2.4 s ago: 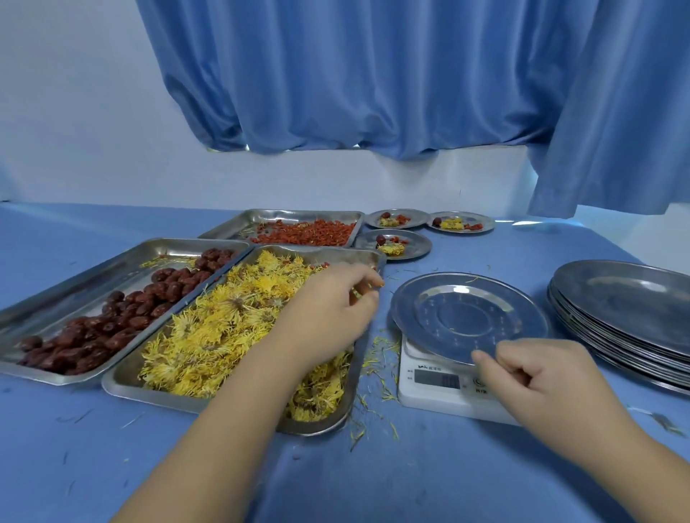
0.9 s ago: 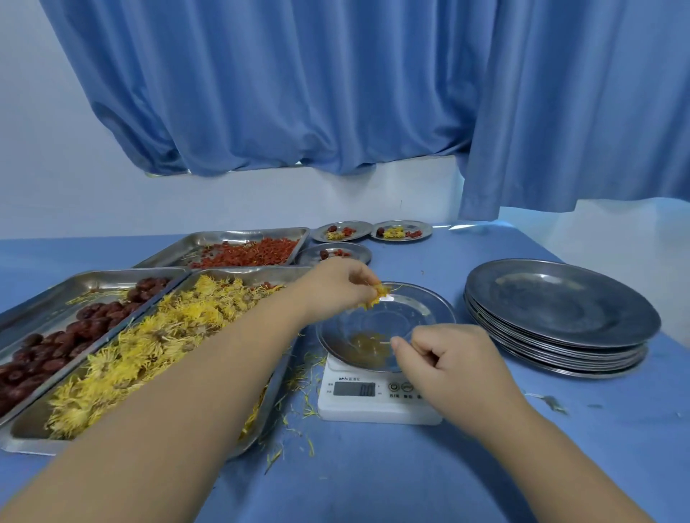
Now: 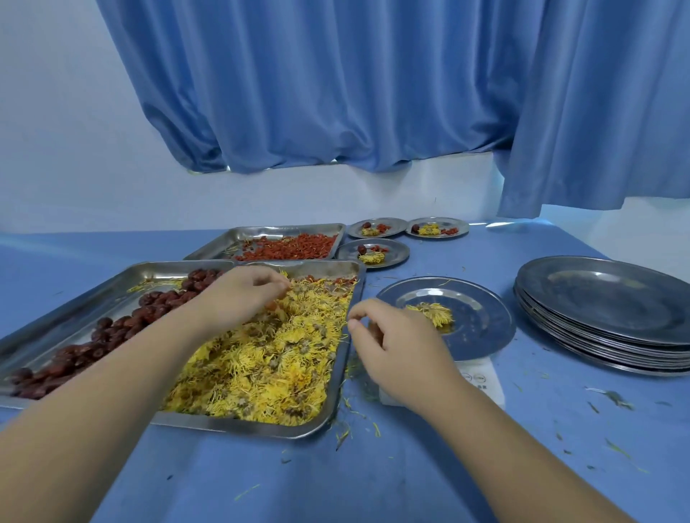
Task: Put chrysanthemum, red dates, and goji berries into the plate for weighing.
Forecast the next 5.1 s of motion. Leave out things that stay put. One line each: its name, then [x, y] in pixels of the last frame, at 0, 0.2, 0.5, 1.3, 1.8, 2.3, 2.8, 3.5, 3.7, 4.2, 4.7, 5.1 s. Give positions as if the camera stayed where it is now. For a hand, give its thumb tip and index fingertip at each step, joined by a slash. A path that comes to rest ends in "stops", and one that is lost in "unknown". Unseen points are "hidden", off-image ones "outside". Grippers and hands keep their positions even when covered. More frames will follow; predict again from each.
dried red date: hidden hidden hidden [160, 315] [229, 269] [398, 307] [403, 324] stops
left hand: [287, 281]/[295, 288] [219, 258]/[225, 271] [168, 295]/[178, 298] [160, 324]/[167, 316] [235, 270]/[241, 264] [411, 313]/[404, 306] [358, 253]/[350, 268] [298, 241]/[301, 246] [311, 245]/[313, 248] [315, 253]/[318, 263] [309, 255]/[314, 262] [313, 245]/[317, 241]
right hand: [351, 321]/[349, 332] [339, 347]/[333, 341] [338, 347]/[333, 345] [337, 351]/[331, 358] [390, 303]/[378, 311] [470, 277]/[457, 270] [410, 265]/[405, 271] [384, 242]/[386, 253] [390, 235]/[392, 246] [395, 236]/[400, 249] [396, 235]/[404, 249] [401, 227]/[408, 242]

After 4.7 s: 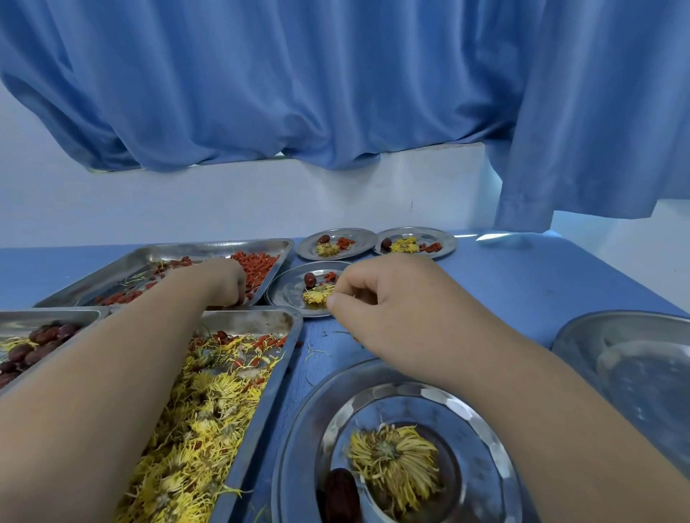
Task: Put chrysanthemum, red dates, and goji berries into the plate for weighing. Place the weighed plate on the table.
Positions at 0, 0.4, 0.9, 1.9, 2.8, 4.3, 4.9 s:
round steel plate: [404, 464] [404, 464] [404, 464] [404, 464] [404, 464] [419, 510] [402, 396]
yellow dried chrysanthemum: [395, 464] [395, 464] [395, 464] [395, 464] [395, 464] [395, 464] [394, 366]
dried red date: [341, 495] [341, 495] [341, 495] [341, 495] [341, 495] [341, 495] [343, 372]
pinch of red goji berries: hidden [231, 262] [330, 306] [394, 400] [394, 400] [394, 400] [401, 327]
left hand: [230, 293]/[238, 302] [233, 279]/[238, 274] [332, 304]/[342, 293] [415, 354]/[429, 365] [294, 359]/[321, 342] [229, 391]/[250, 397] [194, 385]/[202, 388]
right hand: [332, 294]/[348, 322] [341, 280]/[354, 310] [383, 229]/[386, 261] [464, 278]/[481, 298] outside outside [517, 431]/[551, 436]

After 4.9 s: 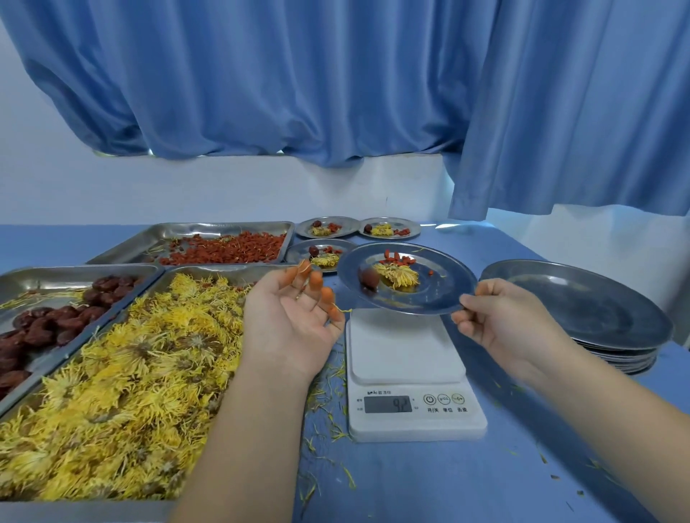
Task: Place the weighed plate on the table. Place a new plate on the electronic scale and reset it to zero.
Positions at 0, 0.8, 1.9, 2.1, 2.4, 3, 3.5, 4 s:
round steel plate: [406, 277] [408, 257] [417, 260] stops
round steel plate: [580, 302] [580, 302] [580, 302] [580, 302] [567, 297] [570, 299] [472, 287] [413, 324]
yellow dried chrysanthemum: [397, 275] [404, 258] stops
dried red date: [369, 278] [384, 258] stops
pinch of red goji berries: [398, 259] [416, 252] stops
left hand: [305, 269]/[314, 266] [294, 257]/[313, 252] [344, 267]/[360, 270] [355, 273]/[373, 279] [352, 276]/[370, 282] [349, 278]/[367, 280] [321, 265]/[339, 266] [302, 261]/[320, 260]
right hand: [459, 302]/[474, 296] [424, 262]/[426, 254] [478, 282]/[471, 275] [539, 314]/[530, 306] [555, 330]/[539, 324] [575, 321]/[551, 306] [523, 345]/[514, 337] [492, 390]/[468, 374]

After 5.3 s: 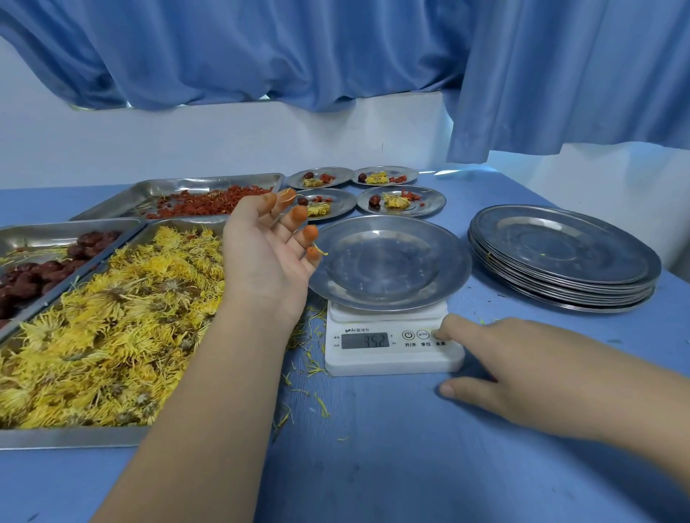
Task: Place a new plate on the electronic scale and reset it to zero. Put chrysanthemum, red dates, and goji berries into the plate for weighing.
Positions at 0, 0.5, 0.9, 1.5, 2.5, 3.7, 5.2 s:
yellow dried chrysanthemum: hidden hidden hidden hidden [123, 303] [146, 264] [365, 256]
left hand: [278, 199]/[298, 198] [284, 198]/[303, 195] [307, 198]/[325, 197] [346, 202]/[359, 192] [121, 302]/[117, 299] [150, 231]/[138, 254] [312, 201]/[327, 227]
right hand: [430, 386]/[445, 344] [425, 375]/[444, 340] [433, 269]/[482, 306] [407, 281]/[453, 311] [364, 324]/[414, 342] [361, 326]/[421, 339] [373, 307]/[427, 332]

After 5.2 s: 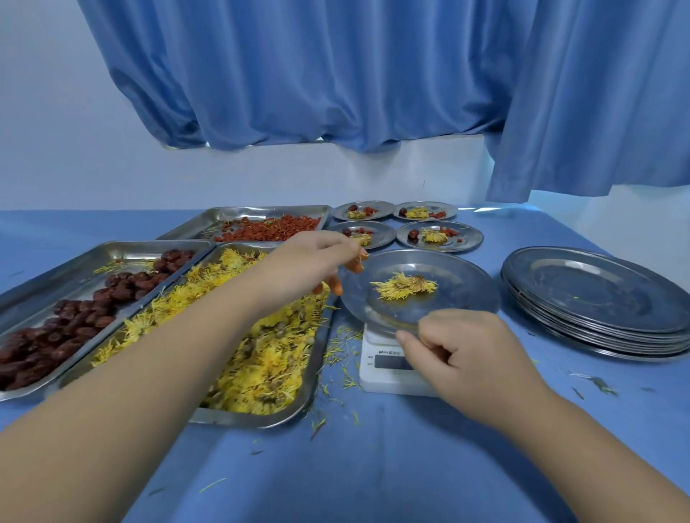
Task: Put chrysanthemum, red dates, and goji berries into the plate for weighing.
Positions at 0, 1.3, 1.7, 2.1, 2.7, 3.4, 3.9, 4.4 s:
dried red date: hidden [118, 296] [227, 257] [383, 286] [392, 302] stops
left hand: [358, 239]/[368, 260] [112, 304]/[129, 292] [235, 259]/[244, 248] [383, 287]/[403, 275] [307, 246]/[315, 239] [280, 222]/[283, 229] [293, 240]/[292, 245] [294, 238]/[297, 244]
right hand: [403, 332]/[450, 357] [307, 330]/[320, 351] [378, 278]/[387, 314] [469, 244]/[447, 264] [396, 217]/[389, 241] [383, 222]/[381, 232] [392, 214]/[393, 226] [398, 207]/[399, 221]

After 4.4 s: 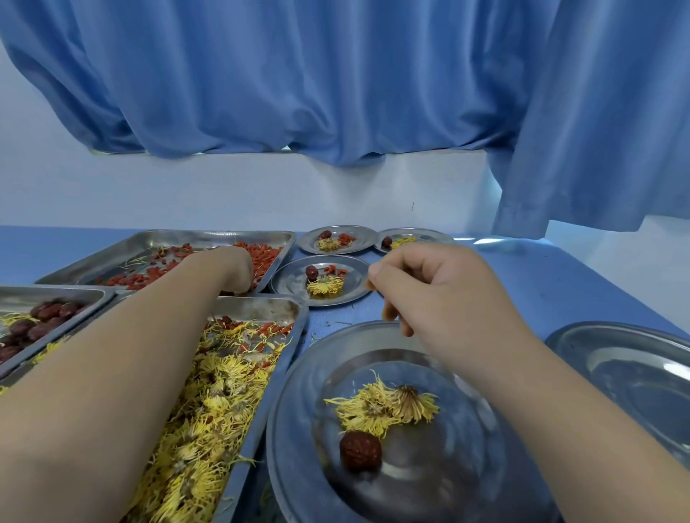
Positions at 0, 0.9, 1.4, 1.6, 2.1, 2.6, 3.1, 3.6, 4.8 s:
pinch of red goji berries: hidden hidden [229, 259] [243, 258] [382, 331] [392, 349] [388, 371] stops
left hand: [236, 282]/[241, 289] [218, 259]/[240, 267] [223, 268]/[227, 266] [246, 262]/[249, 255] [386, 328]/[402, 318] [409, 334]/[419, 320] [405, 316]/[410, 319] [390, 310]/[398, 298] [405, 343]/[427, 310]
right hand: [375, 270]/[377, 294] [384, 262]/[388, 291] [389, 259]/[394, 290] [396, 248]/[398, 277] [443, 207]/[433, 234] [444, 287]/[458, 311] [474, 287]/[484, 309] [583, 436]/[610, 470] [593, 501]/outside

